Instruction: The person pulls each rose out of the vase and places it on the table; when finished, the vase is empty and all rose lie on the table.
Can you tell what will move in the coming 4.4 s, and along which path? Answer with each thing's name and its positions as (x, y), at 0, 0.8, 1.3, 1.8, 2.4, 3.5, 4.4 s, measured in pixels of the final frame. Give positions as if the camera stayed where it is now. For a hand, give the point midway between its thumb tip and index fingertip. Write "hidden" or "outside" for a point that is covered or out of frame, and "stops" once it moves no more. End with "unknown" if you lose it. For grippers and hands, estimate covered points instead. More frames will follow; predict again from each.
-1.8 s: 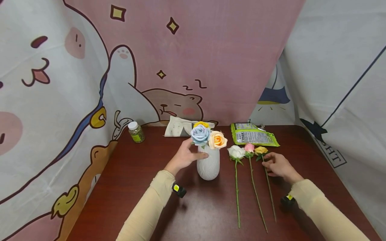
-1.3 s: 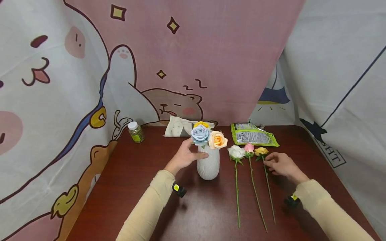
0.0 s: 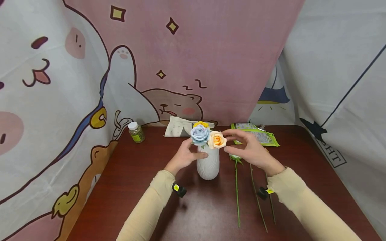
peach rose: (217, 140) (216, 141) (220, 139) (227, 128) (223, 121) (238, 103) (281, 77)
right hand: (227, 142) (214, 143) (217, 138) (223, 130) (222, 127) (232, 111) (266, 94)

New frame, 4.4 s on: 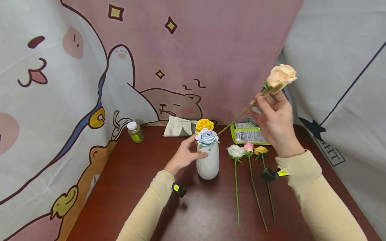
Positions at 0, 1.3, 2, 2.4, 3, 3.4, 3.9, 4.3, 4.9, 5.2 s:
peach rose: (281, 77) (303, 78) (286, 120) (278, 144) (273, 153) stops
right hand: (266, 93) (299, 98) (291, 135) (289, 157) (284, 167) (285, 164) (267, 148) (243, 142) (217, 140) (212, 143)

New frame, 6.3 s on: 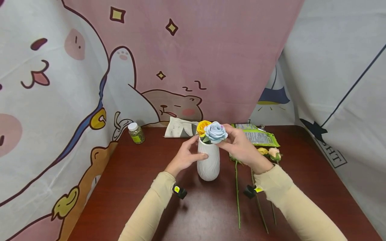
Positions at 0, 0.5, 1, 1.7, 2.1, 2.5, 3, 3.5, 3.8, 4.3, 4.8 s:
light blue rose: (215, 133) (225, 121) (224, 120) (226, 107) (241, 96) (258, 89) (282, 84) (316, 76) (322, 80) (302, 103) (296, 129)
right hand: (216, 136) (222, 123) (221, 123) (222, 119) (233, 112) (247, 102) (267, 95) (294, 90) (304, 99) (299, 123) (300, 144)

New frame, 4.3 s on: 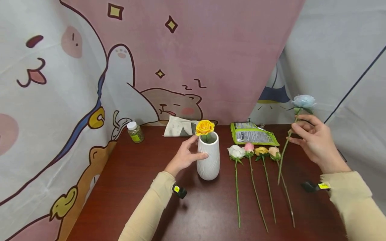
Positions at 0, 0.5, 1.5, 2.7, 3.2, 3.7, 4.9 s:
light blue rose: (303, 102) (297, 128) (286, 153) stops
large yellow rose: (204, 128) (204, 128) (204, 128) (204, 128) (204, 128) (204, 128) (208, 119)
right hand: (300, 122) (301, 144) (296, 168) (240, 143) (219, 134) (209, 134) (209, 126)

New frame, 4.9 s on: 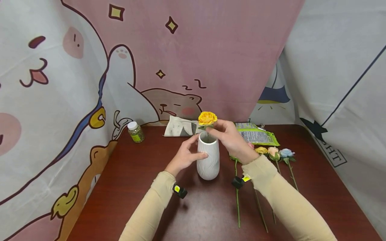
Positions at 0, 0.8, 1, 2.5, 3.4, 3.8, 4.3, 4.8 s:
large yellow rose: (207, 119) (224, 107) (227, 105) (263, 87) (319, 81) (322, 96) (310, 124) (301, 148)
right hand: (209, 126) (221, 116) (222, 115) (252, 100) (305, 94) (316, 112) (315, 136) (312, 160)

